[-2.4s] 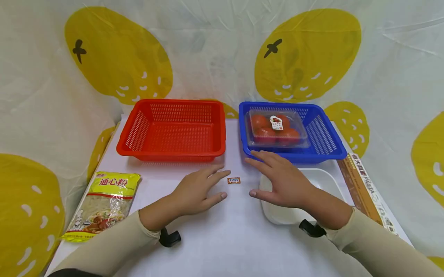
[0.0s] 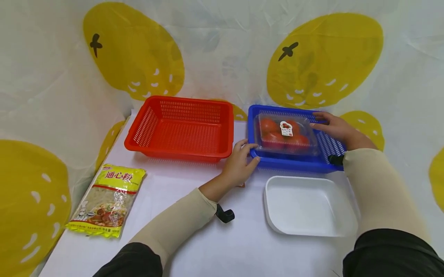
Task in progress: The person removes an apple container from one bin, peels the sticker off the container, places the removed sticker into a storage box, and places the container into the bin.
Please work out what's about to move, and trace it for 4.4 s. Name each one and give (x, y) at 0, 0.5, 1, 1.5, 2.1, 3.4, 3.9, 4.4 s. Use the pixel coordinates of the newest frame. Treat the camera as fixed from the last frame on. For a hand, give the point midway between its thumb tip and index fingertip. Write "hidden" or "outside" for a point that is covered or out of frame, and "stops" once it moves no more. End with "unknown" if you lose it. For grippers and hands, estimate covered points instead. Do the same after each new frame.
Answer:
clear plastic container of red fruit: (286, 135) (286, 135) (286, 135) (287, 135) (288, 134) (300, 114) (292, 111) (262, 129)
white fruit label sticker: (287, 129) (287, 129) (287, 129) (286, 130) (288, 130) (300, 106) (292, 102) (263, 119)
left hand: (263, 151) (263, 152) (264, 153) (264, 153) (264, 153) (264, 152) (262, 157) (224, 179)
right hand: (318, 118) (312, 123) (309, 123) (309, 122) (312, 119) (331, 102) (325, 97) (299, 111)

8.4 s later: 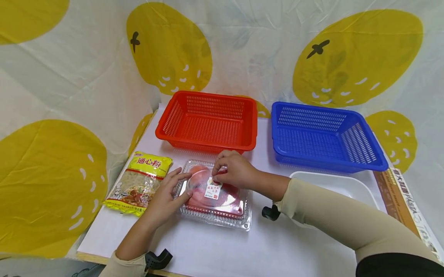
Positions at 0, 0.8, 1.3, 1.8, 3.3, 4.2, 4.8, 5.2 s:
white fruit label sticker: (214, 189) (213, 188) (214, 189) (239, 186) (318, 208) stops
right hand: (217, 180) (217, 179) (219, 178) (246, 173) (323, 202) (287, 165) (255, 172) (248, 174)

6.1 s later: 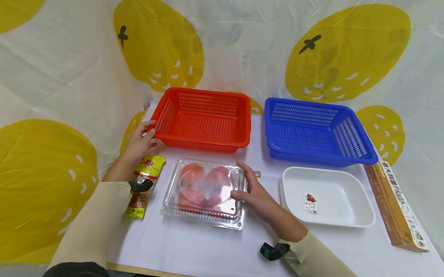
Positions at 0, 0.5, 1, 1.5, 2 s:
clear plastic container of red fruit: (206, 192) (210, 191) (217, 169) (216, 121) (203, 104)
right hand: (239, 178) (244, 175) (254, 153) (255, 105) (235, 88)

